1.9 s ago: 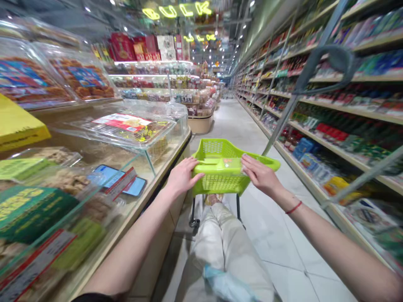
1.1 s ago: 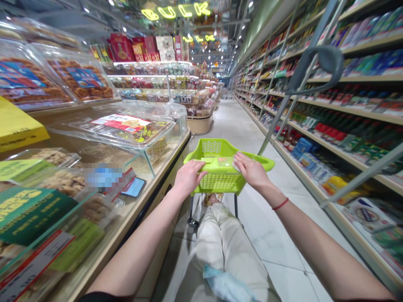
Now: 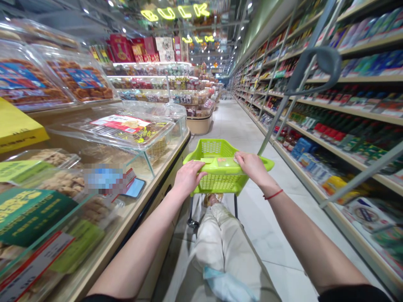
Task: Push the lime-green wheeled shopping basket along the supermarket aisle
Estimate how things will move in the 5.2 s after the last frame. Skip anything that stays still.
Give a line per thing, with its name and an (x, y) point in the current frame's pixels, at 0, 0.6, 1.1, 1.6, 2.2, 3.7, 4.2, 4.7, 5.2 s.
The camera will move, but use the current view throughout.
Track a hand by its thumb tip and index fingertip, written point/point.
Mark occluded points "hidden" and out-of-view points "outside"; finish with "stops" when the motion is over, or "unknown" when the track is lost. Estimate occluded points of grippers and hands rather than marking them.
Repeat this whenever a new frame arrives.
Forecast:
small white wipe: (236, 159) (237, 164) (238, 169) (236, 168) (215, 160) hidden hidden hidden hidden
left hand: (206, 173)/(206, 165) (205, 172)/(206, 165) (206, 172)/(206, 165) (206, 172)/(208, 165) (206, 173)/(207, 165) (206, 173)/(207, 165) (206, 173)/(207, 164) (206, 173)/(207, 164) (232, 175)/(230, 157)
right hand: (238, 155)/(235, 161) (208, 170)/(202, 161) (240, 173)/(234, 164) (237, 169)/(230, 160) (215, 159)/(213, 160) (228, 159)/(224, 157) (242, 161)/(237, 158) (261, 162)/(256, 165) (257, 164)/(251, 163)

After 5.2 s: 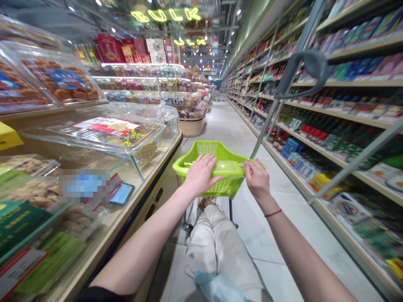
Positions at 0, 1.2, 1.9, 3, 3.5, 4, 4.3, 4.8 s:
small white wipe: hidden hidden hidden (240, 169) (239, 169) (213, 166) (230, 168) hidden
left hand: (222, 176)/(219, 159) (223, 178)/(219, 162) (223, 178)/(219, 162) (223, 179)/(219, 162) (210, 179)/(202, 163) (208, 180)/(203, 164) (211, 182)/(206, 163) (212, 180)/(201, 169)
right hand: (245, 165)/(240, 164) (247, 163)/(242, 161) (242, 171)/(237, 161) (248, 178)/(236, 165) (244, 177)/(235, 165) (215, 175)/(207, 169) (233, 174)/(225, 169) (216, 170)/(209, 164)

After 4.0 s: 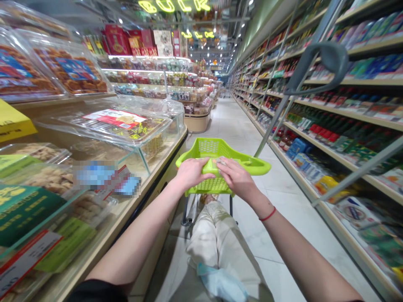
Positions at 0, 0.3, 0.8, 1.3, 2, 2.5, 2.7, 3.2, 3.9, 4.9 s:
small white wipe: (220, 162) (237, 165) hidden hidden hidden hidden hidden hidden hidden hidden
left hand: (214, 176)/(209, 160) (217, 179)/(212, 159) (218, 176)/(207, 165) (215, 176)/(204, 170) (208, 174)/(201, 170) (209, 175)/(202, 172) (207, 174)/(203, 171) (208, 176)/(200, 171) (207, 176)/(200, 172) (205, 174)/(198, 170)
right hand: (222, 171)/(213, 165) (240, 172)/(232, 166) (223, 166)/(215, 161) (212, 163)/(207, 158) (211, 174)/(206, 164) (206, 156)/(209, 160) (205, 162)/(204, 162) (235, 165)/(231, 159) (222, 166)/(217, 160) (210, 171)/(203, 162)

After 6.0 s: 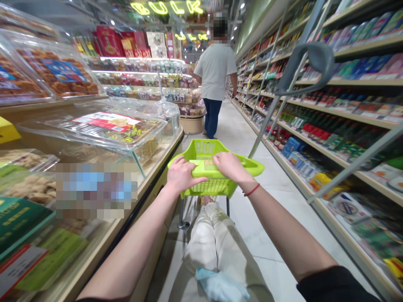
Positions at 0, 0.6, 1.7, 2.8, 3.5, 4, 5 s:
small white wipe: (214, 161) hidden (224, 168) hidden hidden (216, 162) hidden
left hand: (204, 176)/(193, 172) (201, 176)/(194, 171) (203, 178)/(193, 173) (217, 175)/(212, 158) (219, 175)/(212, 159) (213, 176)/(205, 159) (210, 176)/(204, 160)
right hand: (215, 157)/(215, 164) (200, 175)/(194, 163) (225, 176)/(220, 165) (218, 157)/(216, 155) (217, 154)/(215, 150) (214, 172)/(209, 165) (207, 157)/(206, 160)

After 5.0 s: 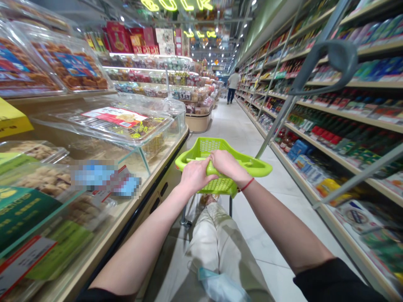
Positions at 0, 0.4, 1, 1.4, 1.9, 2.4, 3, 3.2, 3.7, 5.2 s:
small white wipe: hidden hidden (229, 162) (231, 165) (237, 163) (260, 168) (243, 171) (264, 170) (234, 163) hidden
left hand: (216, 176)/(211, 159) (210, 173)/(206, 151) (215, 175)/(209, 151) (214, 175)/(207, 152) (233, 178)/(223, 153) (235, 178)/(226, 159) (233, 176)/(225, 159) stops
right hand: (214, 156)/(213, 160) (211, 168)/(206, 161) (232, 176)/(219, 168) (235, 176)/(224, 169) (238, 173)/(231, 164) (264, 175)/(256, 166) (245, 175)/(239, 165) (265, 172)/(259, 165) (234, 162)/(228, 158) (233, 157)/(228, 156)

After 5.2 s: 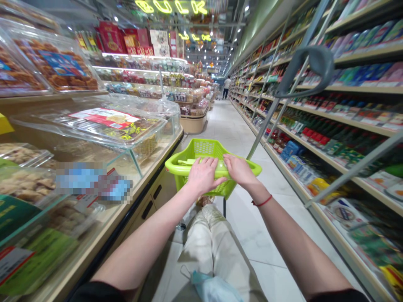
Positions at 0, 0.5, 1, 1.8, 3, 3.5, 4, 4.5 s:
small white wipe: hidden (224, 164) hidden hidden (227, 163) (215, 166) (225, 165) (219, 165)
left hand: (225, 176)/(219, 160) (211, 177)/(198, 163) (203, 176)/(196, 168) (205, 177)/(199, 168) (203, 176)/(197, 168) stops
right hand: (225, 159)/(220, 157) (226, 167)/(222, 159) (216, 155)/(216, 162) (207, 154)/(208, 159) (233, 176)/(220, 168) (221, 182)/(207, 177) (234, 179)/(218, 173) (229, 179)/(213, 173)

